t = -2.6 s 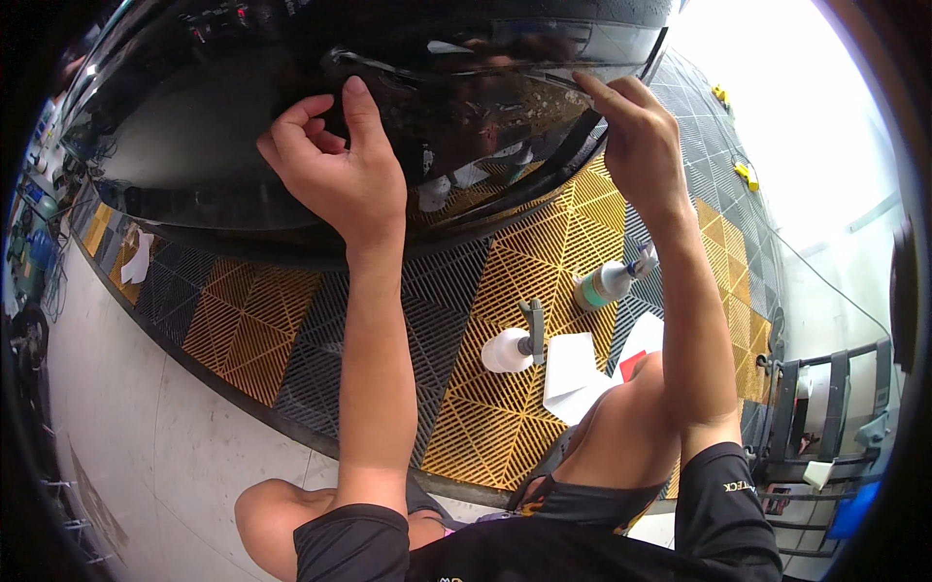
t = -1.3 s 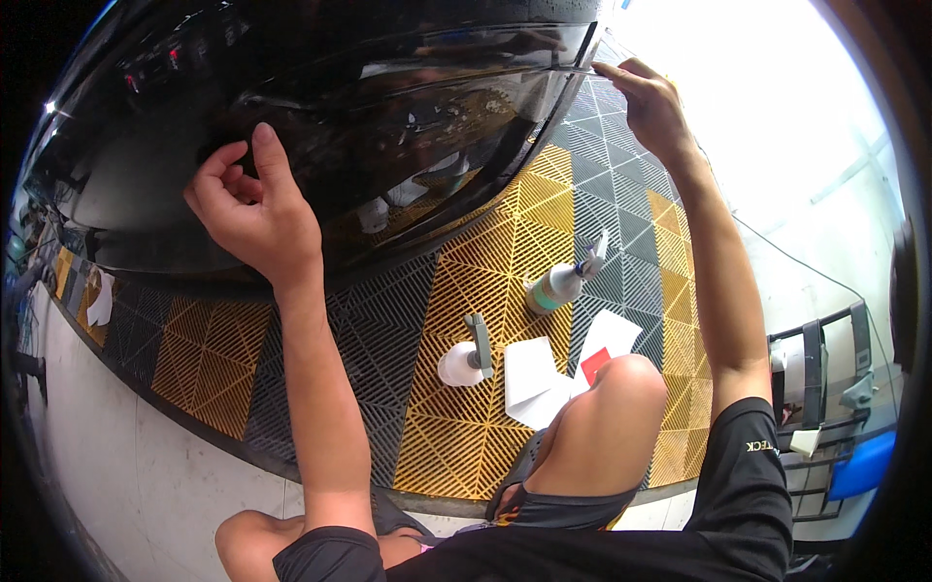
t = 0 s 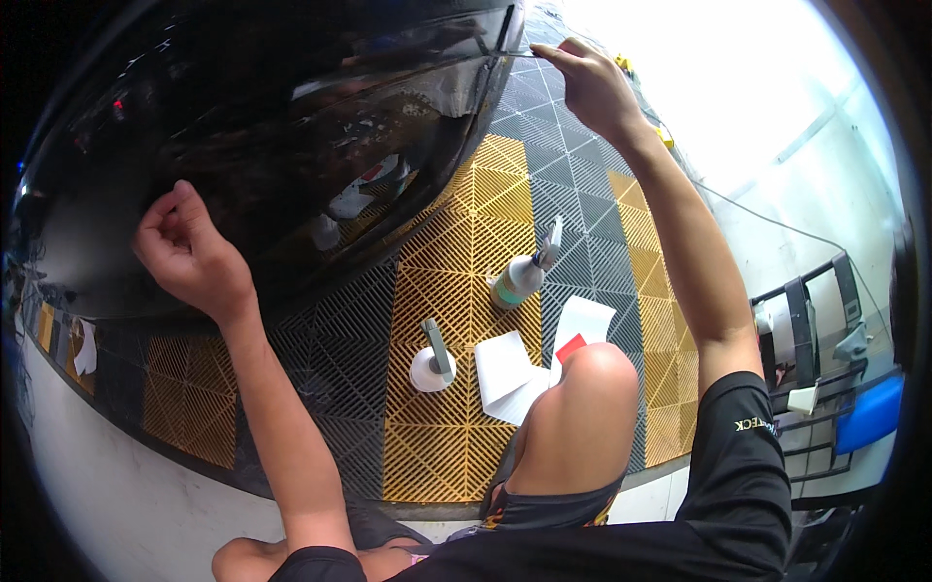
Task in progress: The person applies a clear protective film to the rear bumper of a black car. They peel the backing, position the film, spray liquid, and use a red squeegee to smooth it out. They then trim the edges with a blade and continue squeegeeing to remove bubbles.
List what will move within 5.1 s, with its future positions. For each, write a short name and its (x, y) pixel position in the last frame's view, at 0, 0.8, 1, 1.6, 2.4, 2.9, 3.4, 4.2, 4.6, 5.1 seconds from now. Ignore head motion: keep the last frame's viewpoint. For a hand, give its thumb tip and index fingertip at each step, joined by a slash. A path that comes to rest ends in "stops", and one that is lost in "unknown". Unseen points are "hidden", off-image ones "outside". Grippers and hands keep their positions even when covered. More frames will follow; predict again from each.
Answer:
silver utility knife: (517, 54) hidden hidden (522, 65) (504, 48) (497, 44) (496, 47) (500, 56) (498, 65) (487, 81)
left hand: (181, 185)/(178, 192) (160, 197)/(155, 203) (164, 194)/(156, 200) (177, 187)/(170, 194) (155, 211)/(144, 215) (153, 212)/(140, 214) (155, 213)/(142, 213) (158, 212)/(146, 210) stops
right hand: (561, 62)/(531, 49) (579, 55)/(533, 32) (580, 49)/(535, 29) (533, 91)/(520, 90) (503, 65)/(502, 50) (500, 58)/(497, 46) (498, 62)/(495, 49) (502, 72)/(494, 65) (499, 81)/(495, 71) (487, 98)/(475, 97)

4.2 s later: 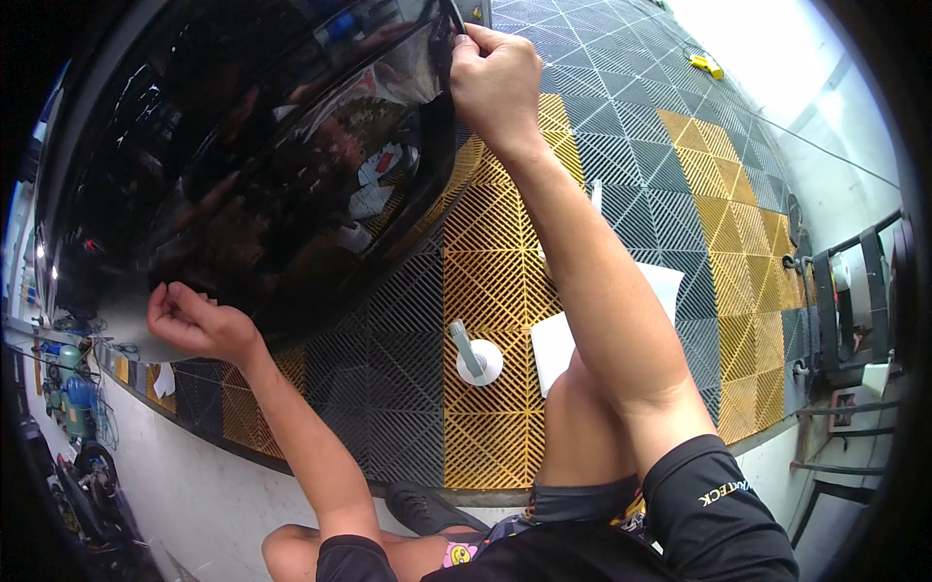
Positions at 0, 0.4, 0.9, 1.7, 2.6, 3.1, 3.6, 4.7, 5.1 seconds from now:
silver utility knife: (457, 19) (461, 29) (458, 50) (477, 10) outside outside outside outside outside
strip of clear film: (393, 80) (393, 80) (393, 80) (393, 80) (393, 80) (393, 80) (393, 80) (402, 68) (404, 64)
right hand: (464, 37)/(457, 31) (466, 48)/(463, 37) (463, 69)/(454, 71) (448, 28)/(458, 32) (453, 15)/(452, 19) outside outside (442, 32)/(446, 36) (444, 19)/(449, 27)

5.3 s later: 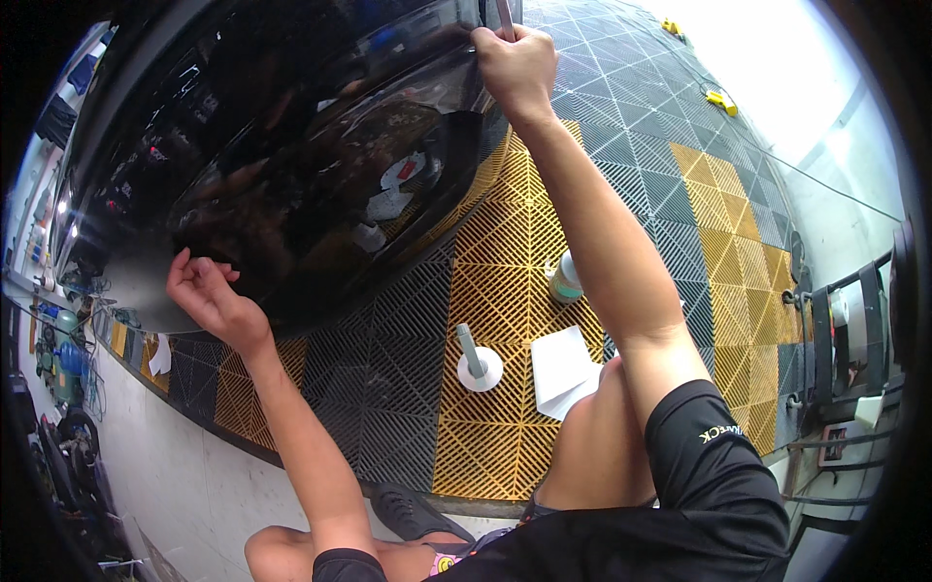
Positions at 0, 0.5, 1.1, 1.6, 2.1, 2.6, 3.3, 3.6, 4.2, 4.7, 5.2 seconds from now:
silver utility knife: (505, 19) (491, 59) (318, 296) (314, 396) (322, 495) (309, 320) (327, 200) (296, 161) (223, 126) (230, 124) (267, 142)
strip of clear film: (440, 80) (458, 109) (373, 222) (361, 275) (322, 305) (295, 270) (326, 271) (340, 260) (347, 253) (306, 240) (390, 418)
left hand: (200, 263)/(188, 245) (202, 261)/(191, 246) (197, 252)/(208, 239) (239, 284)/(249, 281) (242, 239)/(244, 251) (211, 251)/(216, 255) (222, 226)/(211, 240) (206, 211)/(209, 217) (207, 208)/(214, 216) (137, 239)/(144, 251) (243, 314)/(238, 309)
right hand: (479, 36)/(486, 46) (485, 91)/(487, 104) (322, 326)/(329, 329) (310, 420)/(318, 422) (331, 504)/(322, 497) (324, 354)/(325, 333) (356, 243)/(334, 214) (289, 199)/(298, 183) (211, 177)/(241, 169) (213, 179)/(245, 171) (261, 181)/(283, 187)

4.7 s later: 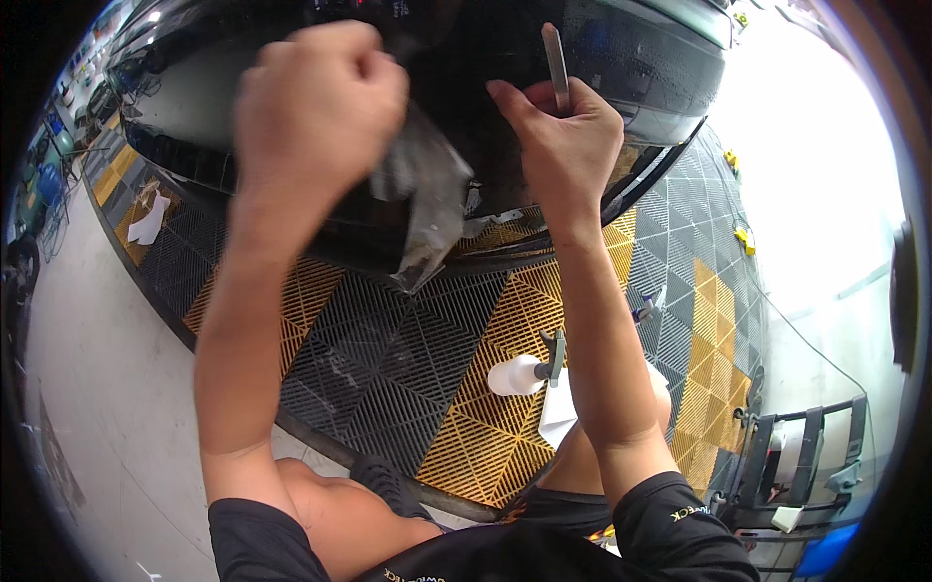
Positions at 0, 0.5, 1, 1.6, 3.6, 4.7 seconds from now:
silver utility knife: (558, 70) (586, 115) (567, 219) (559, 218) (95, 105) (163, 98)
strip of clear film: (430, 189) (407, 389) stops
red squeegee: hidden hidden hidden hidden (608, 411) (691, 136)
left hand: (371, 62)/(352, 81) (459, 228)/(429, 218) (498, 85)/(489, 6) (424, 61)/outside (88, 76)/(100, 80) (95, 63)/(168, 9)
right hand: (499, 90)/(523, 109) (562, 136)/(556, 152) (572, 244)/(560, 247) (569, 256)/(558, 230) (614, 399)/(647, 408) (676, 142)/(680, 134)

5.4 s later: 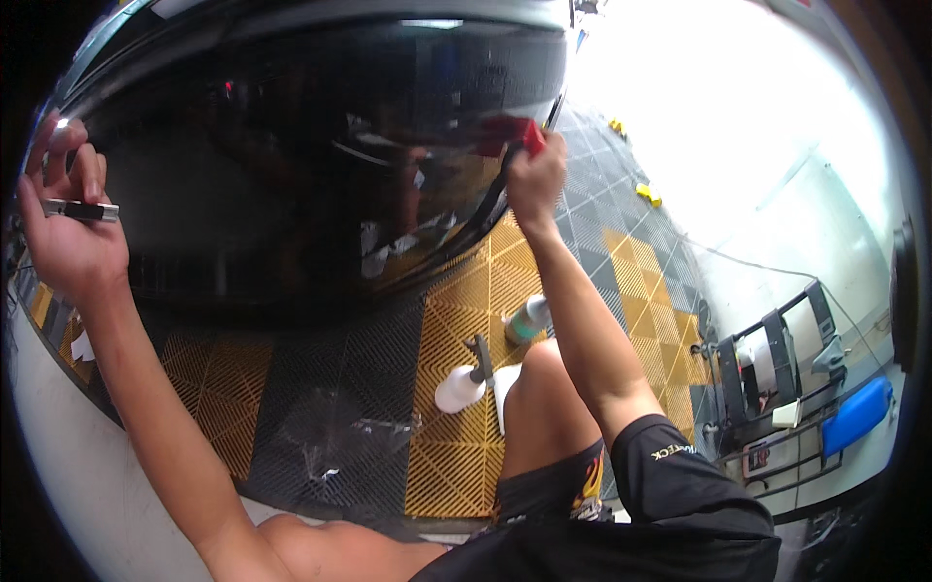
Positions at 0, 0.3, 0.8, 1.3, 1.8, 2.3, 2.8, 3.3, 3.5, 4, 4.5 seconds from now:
silver utility knife: (79, 211) (96, 191) (111, 169) (112, 176) (138, 154) (146, 156) (133, 161) (135, 164) (124, 167) (153, 153) (121, 170)
red squeegee: (533, 140) (320, 272) (300, 208) (339, 209) (390, 172) (445, 237) (544, 126) (346, 203) (503, 164) (317, 236) (539, 152)
right hand: (522, 144)/(527, 140) (351, 276)/(340, 250) (339, 224)/(330, 194) (376, 225)/(365, 194) (398, 202)/(401, 168) (446, 237)/(443, 223) (543, 115)/(545, 115) (361, 219)/(358, 189) (497, 163)/(501, 149) (348, 240)/(339, 208) (535, 142)/(538, 137)

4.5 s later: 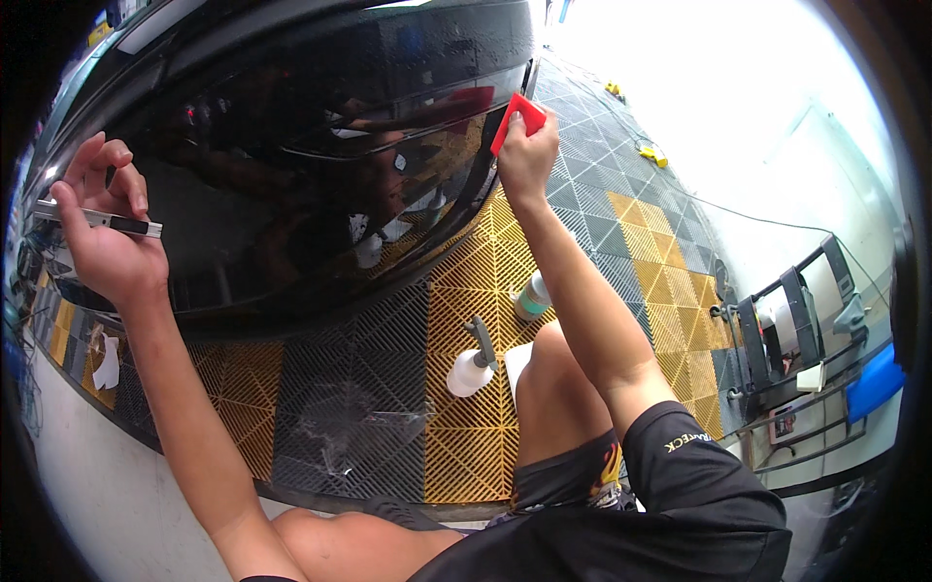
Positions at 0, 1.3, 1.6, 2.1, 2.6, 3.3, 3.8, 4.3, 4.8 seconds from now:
silver utility knife: (99, 220) (124, 195) (110, 200) (116, 201) (112, 206) (111, 214) (135, 197) (116, 212) (115, 213)
red squeegee: (517, 122) (376, 126) (403, 125) (345, 149) (350, 134) (540, 108) (326, 220) (362, 155) (500, 119)
left hand: (61, 193)/(108, 134) (83, 165)/(140, 107) (68, 172)/(126, 109) (78, 170)/(131, 112) (74, 176)/(128, 116) (75, 181)/(127, 131) (98, 163)/(151, 117) (80, 180)/(130, 128) (78, 181)/(129, 129)
right hand: (511, 113)/(514, 107) (390, 139)/(385, 124) (396, 141)/(392, 127) (365, 144)/(367, 132) (346, 147)/(350, 137) (546, 94)/(544, 90) (372, 213)/(356, 180) (380, 188)/(381, 146) (488, 126)/(493, 107)

